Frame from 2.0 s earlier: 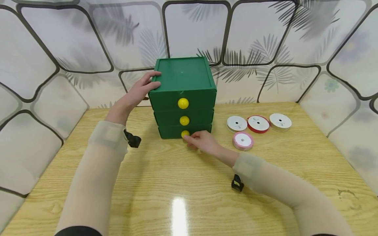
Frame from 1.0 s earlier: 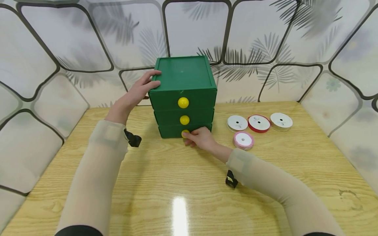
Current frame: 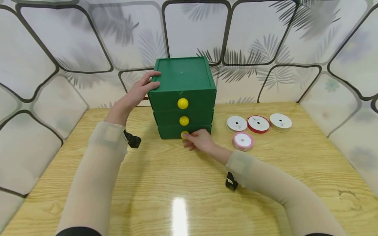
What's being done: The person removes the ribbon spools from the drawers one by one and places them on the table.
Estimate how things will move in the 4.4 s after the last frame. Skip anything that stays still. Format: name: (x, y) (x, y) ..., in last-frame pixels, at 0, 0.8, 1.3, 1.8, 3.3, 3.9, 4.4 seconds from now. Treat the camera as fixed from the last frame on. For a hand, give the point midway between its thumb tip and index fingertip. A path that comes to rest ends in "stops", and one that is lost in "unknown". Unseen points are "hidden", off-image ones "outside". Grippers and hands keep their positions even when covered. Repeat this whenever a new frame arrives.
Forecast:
green drawer with yellow knob: (184, 132) (184, 135) (184, 141) (185, 146) (185, 154) stops
right hand: (183, 139) (183, 144) (183, 153) (182, 162) (187, 174) (200, 151) (200, 136)

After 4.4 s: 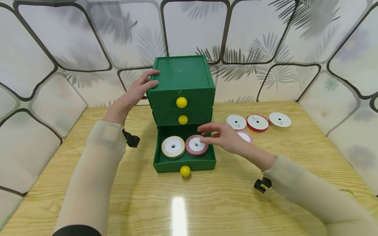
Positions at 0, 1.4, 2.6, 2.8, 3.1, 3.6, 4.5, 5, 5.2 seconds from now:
cream ribbon spool: (173, 147) (173, 147) (173, 146) (174, 146) (180, 143) (199, 138) (236, 137) (258, 135) (263, 135)
right hand: (199, 135) (171, 147) (171, 146) (172, 145) (178, 143) (196, 139) (234, 139) (255, 135) (261, 135)

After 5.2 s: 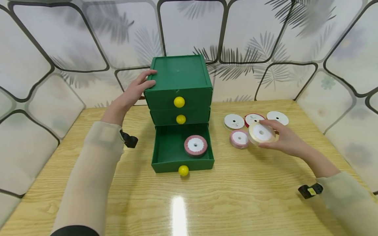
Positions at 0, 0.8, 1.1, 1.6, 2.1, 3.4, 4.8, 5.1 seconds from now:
dark pink ribbon spool: (196, 146) (196, 146) (196, 146) (196, 146) (196, 146) (195, 146) (185, 147) (185, 147)
right hand: (259, 134) (264, 137) (261, 138) (261, 138) (251, 132) (193, 146) (184, 151) (183, 145)

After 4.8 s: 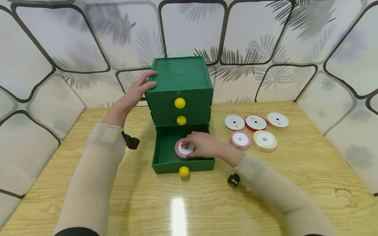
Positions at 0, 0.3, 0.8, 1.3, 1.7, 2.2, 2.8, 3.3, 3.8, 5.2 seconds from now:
dark pink ribbon spool: (185, 148) (186, 148) (185, 148) (186, 147) (186, 144) (200, 139) (231, 136) (257, 134) (278, 133) (288, 139)
right hand: (185, 152) (184, 146) (183, 148) (183, 148) (183, 144) (197, 139) (228, 137) (254, 135) (275, 134) (284, 139)

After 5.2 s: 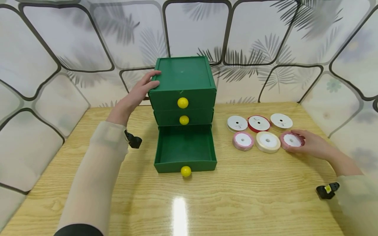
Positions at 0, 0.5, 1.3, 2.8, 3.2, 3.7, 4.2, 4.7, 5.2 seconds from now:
green drawer with yellow knob: (185, 151) (185, 151) (185, 151) (185, 151) (185, 151) (185, 151) (185, 149) (184, 142) (185, 136)
right hand: (288, 140) (285, 134) (236, 144) (190, 177) (184, 179) (183, 174) (183, 169) (183, 155) (184, 146)

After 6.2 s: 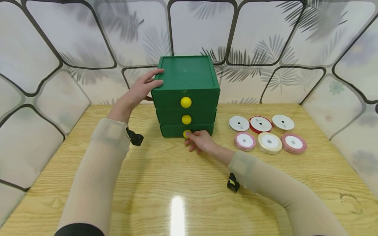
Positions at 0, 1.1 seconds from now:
right hand: (185, 137) (207, 138)

